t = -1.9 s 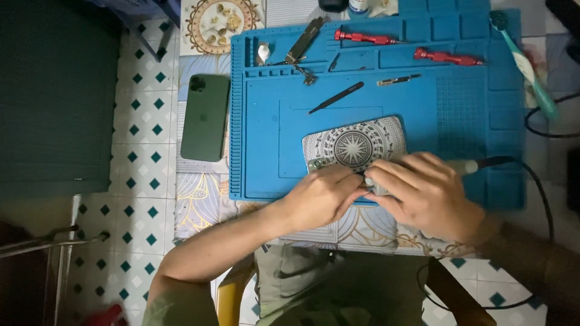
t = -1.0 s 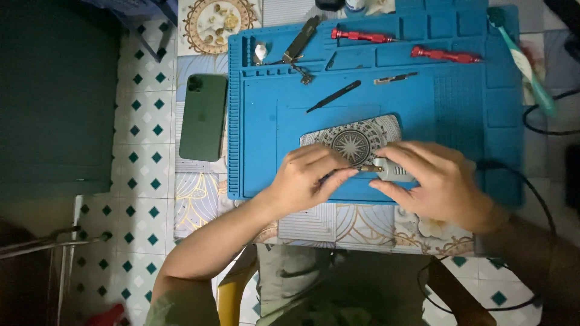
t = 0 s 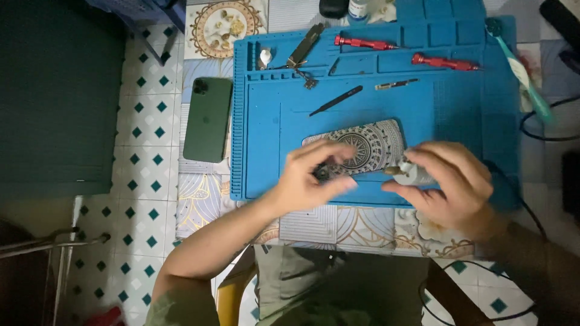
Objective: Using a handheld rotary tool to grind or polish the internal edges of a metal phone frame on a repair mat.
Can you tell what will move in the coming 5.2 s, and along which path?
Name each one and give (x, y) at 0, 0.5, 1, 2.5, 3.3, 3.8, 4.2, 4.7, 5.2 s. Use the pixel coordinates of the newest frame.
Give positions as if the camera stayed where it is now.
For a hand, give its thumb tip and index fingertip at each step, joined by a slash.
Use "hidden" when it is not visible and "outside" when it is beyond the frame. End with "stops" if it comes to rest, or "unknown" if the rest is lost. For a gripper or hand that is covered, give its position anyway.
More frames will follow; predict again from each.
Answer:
gray handheld rotary tool: (424, 173) (353, 151) (421, 185) (440, 173) (443, 184) (445, 184) (447, 186) (458, 184) (469, 209)
metal phone frame with patterned back: (353, 149) (353, 149) (353, 149) (363, 150) (368, 142) stops
left hand: (353, 185)/(354, 153) (329, 141)/(340, 148) (363, 187)/(364, 164) (353, 164)/(346, 158) (350, 156)/(347, 149) (347, 156)/(348, 145) (346, 155)/(348, 142) (349, 158)/(355, 143) (348, 164)/(356, 141)
right hand: (381, 188)/(411, 153) (354, 228)/(348, 231) (401, 208)/(414, 171) (442, 204)/(450, 168) (449, 215)/(438, 180) (454, 219)/(442, 181) (458, 219)/(446, 185) (463, 208)/(456, 182) (472, 223)/(484, 222)

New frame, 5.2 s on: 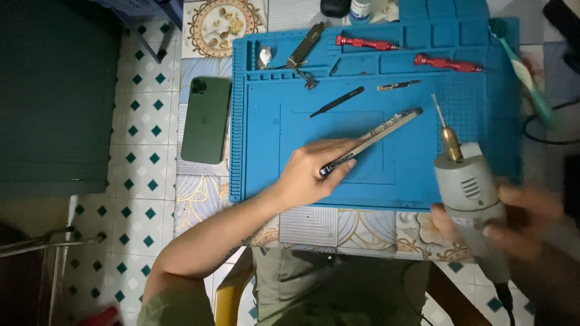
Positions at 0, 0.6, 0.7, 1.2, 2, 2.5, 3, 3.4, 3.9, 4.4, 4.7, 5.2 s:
gray handheld rotary tool: (474, 210) (455, 223) (446, 231) (442, 244) (438, 258) (445, 267) (456, 277) (447, 269) (440, 263) (436, 249) (442, 256) (439, 246)
right hand: (477, 224)/(490, 224) (457, 221)/(451, 187) (422, 244)/(440, 221) (452, 245)/(433, 206) (427, 264)/(400, 253) (432, 276)/(404, 256) (439, 275)/(425, 269) (433, 247)/(418, 266) (453, 290)/(426, 234) (436, 254)/(409, 228) (453, 259)/(424, 233) (454, 258)/(440, 215)

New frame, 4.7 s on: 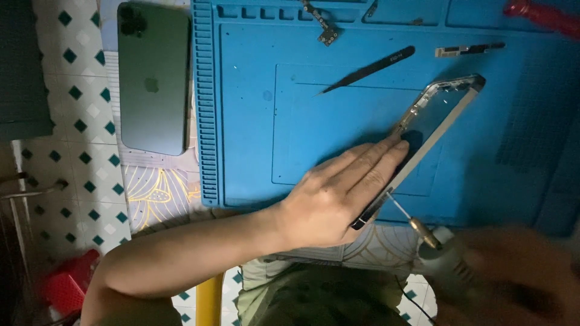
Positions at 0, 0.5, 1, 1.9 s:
gray handheld rotary tool: (469, 288) (467, 276) (459, 283) (458, 283)
right hand: (481, 293)/(449, 255) (480, 288)/(478, 243) (476, 293)/(452, 241) (458, 293)/(450, 239)

